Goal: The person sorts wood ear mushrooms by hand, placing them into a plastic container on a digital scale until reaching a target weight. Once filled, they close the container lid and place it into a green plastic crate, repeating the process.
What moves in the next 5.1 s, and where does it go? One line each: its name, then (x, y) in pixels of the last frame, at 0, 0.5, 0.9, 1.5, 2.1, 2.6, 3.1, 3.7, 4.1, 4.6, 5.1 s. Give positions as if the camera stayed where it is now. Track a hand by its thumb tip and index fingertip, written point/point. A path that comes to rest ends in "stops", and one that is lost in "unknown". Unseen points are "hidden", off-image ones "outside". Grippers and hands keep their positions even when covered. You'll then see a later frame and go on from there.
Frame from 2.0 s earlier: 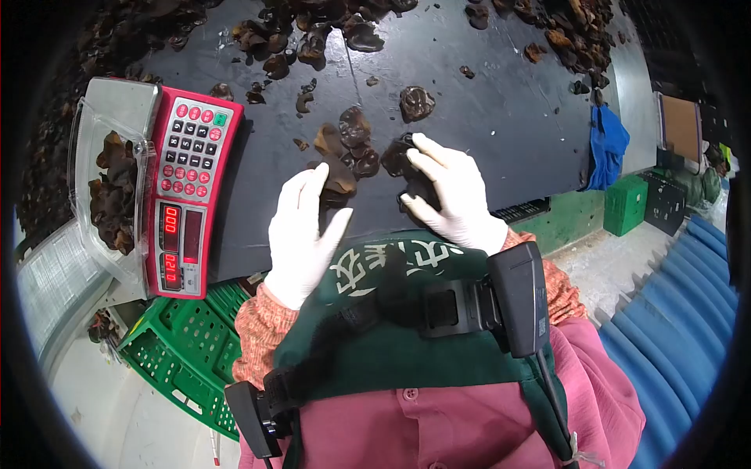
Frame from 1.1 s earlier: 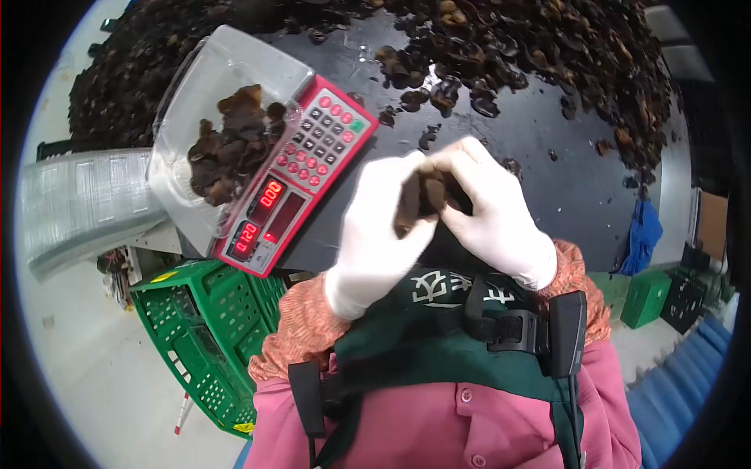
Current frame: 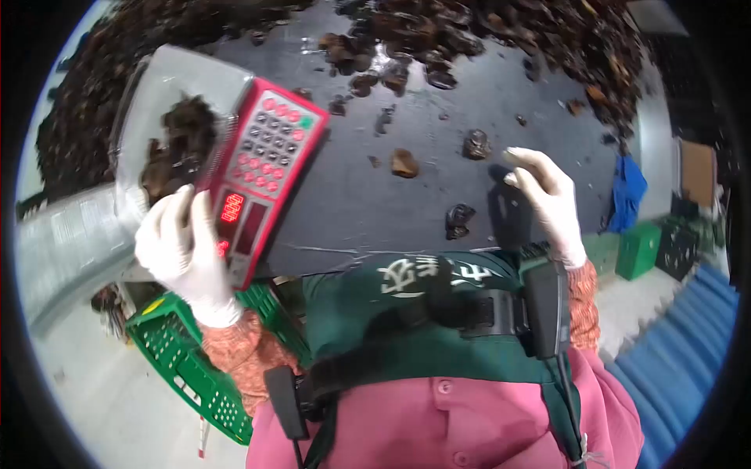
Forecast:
handful of wood ear mushrooms: (404, 163) (404, 163) (402, 172) (362, 221) (370, 183) (378, 158) (381, 168) (382, 173) (357, 177) (358, 172) (331, 173)
left hand: (202, 197)/(187, 185) (385, 186)/(394, 150) (416, 176)/(417, 162) (357, 186)/(375, 201) (351, 152)/(386, 146) (332, 131)/(393, 140) (385, 152)/(395, 152) (389, 158)/(396, 152) (359, 164)/(368, 154) (363, 157)/(376, 137) (323, 196)/(330, 164)
right hand: (517, 172)/(510, 155) (463, 227)/(465, 216) (485, 145)/(484, 131) (409, 122)/(403, 108) (392, 162)/(395, 148) (402, 129)/(409, 133) (447, 71)/(457, 63) (440, 64)/(444, 38) (400, 67)/(393, 59) (441, 63)/(434, 56) (385, 146)/(366, 122)

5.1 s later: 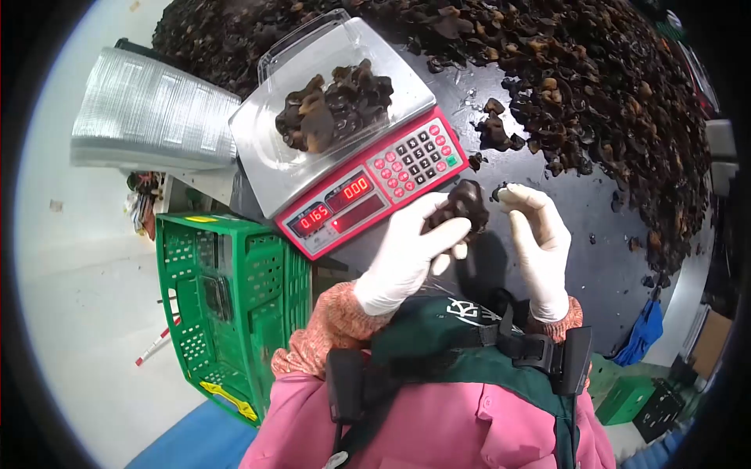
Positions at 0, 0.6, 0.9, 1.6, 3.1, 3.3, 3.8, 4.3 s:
clear plastic clamshell container: (331, 106) (331, 106) (331, 106) (331, 106) (327, 104) (317, 104) (324, 107) (319, 119)
handful of wood ear mushrooms: (461, 211) (326, 95) (322, 114) hidden hidden hidden hidden hidden
left hand: (460, 224)/(469, 204) (331, 103)/(323, 53) (245, 126)/(230, 105) (262, 160)/(251, 136) (269, 182)/(290, 184) (245, 178)/(288, 188) (280, 172)/(301, 184) (281, 187)/(291, 188)
right hand: (511, 213)/(508, 190) (517, 233)/(512, 215) (510, 232)/(505, 218) (435, 166)/(427, 151) outside/(353, 14) (360, 4)/(341, 8) (389, 99)/(392, 106) (391, 109)/(396, 109)

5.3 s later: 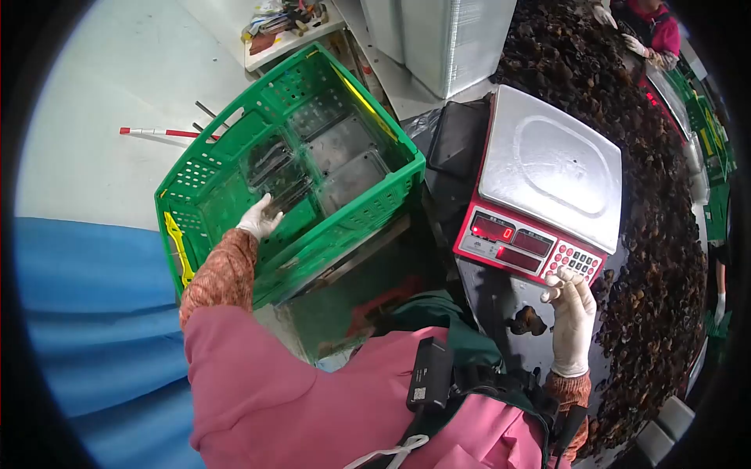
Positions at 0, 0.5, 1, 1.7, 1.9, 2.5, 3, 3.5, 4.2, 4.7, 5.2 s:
clear plastic clamshell container: hidden hidden hidden hidden hidden outside (568, 186) stops
small clump of wood ear mushrooms: (526, 321) (526, 321) (526, 321) (526, 321) (526, 321) (526, 321) (526, 321) (526, 321) (526, 321) (525, 321) (544, 351)
left hand: (267, 193)/(271, 197) (256, 199)/(263, 202) (265, 188)/(256, 196) (359, 29)/(351, 9) outside outside (439, 90)/(429, 71) (373, 175)/(367, 171) (359, 160)/(351, 139) (536, 290)/(545, 288) (563, 334)/(560, 334)
right hand: (570, 281)/(560, 272) (579, 311)/(570, 303) (576, 319)/(567, 309) (587, 327)/(579, 319) (586, 334)/(579, 324) (579, 365)/(573, 353) (578, 368)/(574, 356) (579, 347)/(575, 336) (569, 355)/(565, 346) (531, 335)/(540, 320) (572, 354)/(552, 348)

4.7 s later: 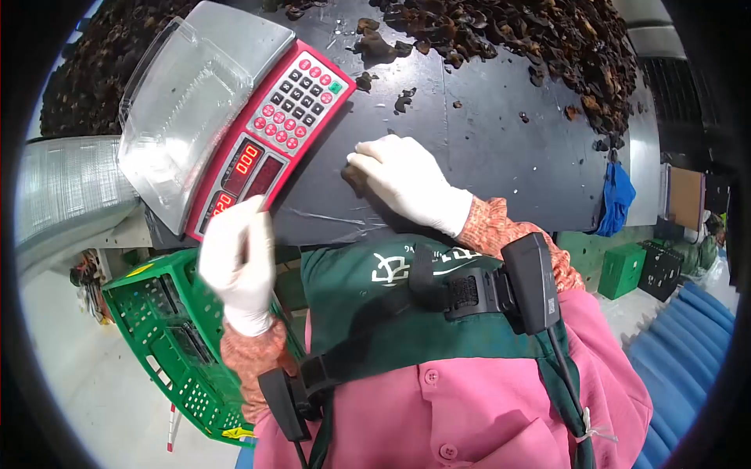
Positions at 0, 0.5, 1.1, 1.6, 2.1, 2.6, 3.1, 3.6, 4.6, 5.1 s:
small clump of wood ear mushrooms: (357, 178) (396, 176) (383, 211) (377, 215) (168, 114) (185, 128) stops
dark wood ear mushroom piece: hidden hidden (456, 209) (457, 175) hidden hidden hidden hidden hidden hidden
left hand: (256, 214)/(256, 201) (368, 151)/(383, 143) (387, 215)/(391, 189) (389, 181)/(395, 173) (173, 116)/(163, 91) (352, 169)/(364, 152) (391, 170)/(398, 155) (389, 168)/(396, 156) stops
right hand: (374, 180)/(357, 163) (410, 142)/(388, 170) (460, 221)/(469, 198) (457, 192)/(459, 182) (495, 192)/(505, 163) (356, 112)/(345, 74) (335, 110)/(319, 69) (325, 94)/(301, 59) (325, 81)/(311, 44) (428, 92)/(435, 82)

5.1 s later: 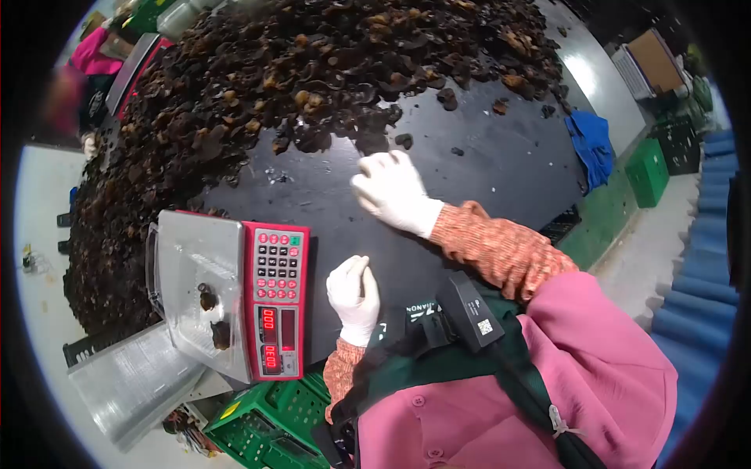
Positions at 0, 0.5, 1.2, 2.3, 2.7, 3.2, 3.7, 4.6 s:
heap of wood ear mushrooms: (499, 47) (499, 47) (499, 47) (490, 40) (371, 83) (389, 80) (381, 112) (394, 174)
right hand: (362, 195)/(362, 185) (554, 242)/(560, 234) (477, 163)/(479, 156) (517, 14)/(525, 12) (401, 41)/(393, 12) (376, 142)/(348, 113) (400, 32)/(399, 14) (459, 183)/(447, 165)

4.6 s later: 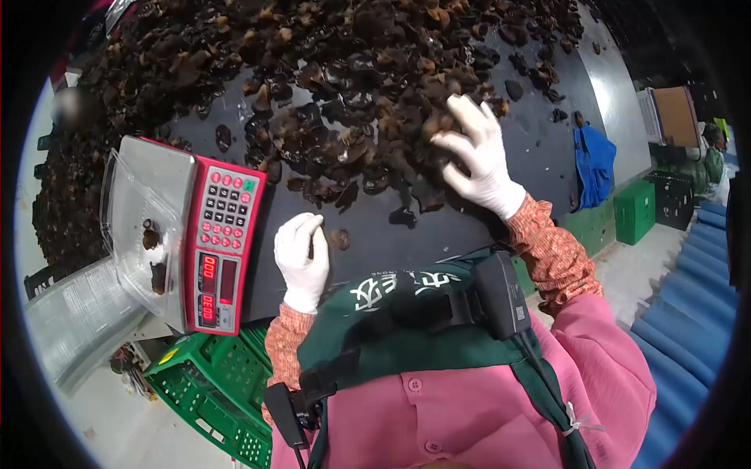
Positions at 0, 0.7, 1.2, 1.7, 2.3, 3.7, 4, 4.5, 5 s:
heap of wood ear mushrooms: (375, 135) (365, 161) (372, 164) (347, 148) (338, 144) (381, 173) stops
handful of wood ear mushrooms: hidden (339, 231) (339, 231) (339, 231) (339, 231) (348, 229) (337, 257) (358, 247) (351, 243)
left hand: (317, 229)/(319, 219) (304, 231)/(284, 208) (302, 246)/(286, 224) (308, 253)/(292, 233) (305, 252)/(294, 232) (353, 238)/(342, 212) (343, 265)/(332, 245) (375, 265)/(327, 228) (357, 266)/(305, 223)
right hand: (444, 161)/(436, 137) (382, 260)/(364, 241) (464, 163)/(481, 128) (352, 169)/(358, 165) (334, 182)/(346, 175) (488, 240)/(492, 228) (416, 211)/(426, 179) (414, 271)/(399, 255) (412, 238)/(413, 184)

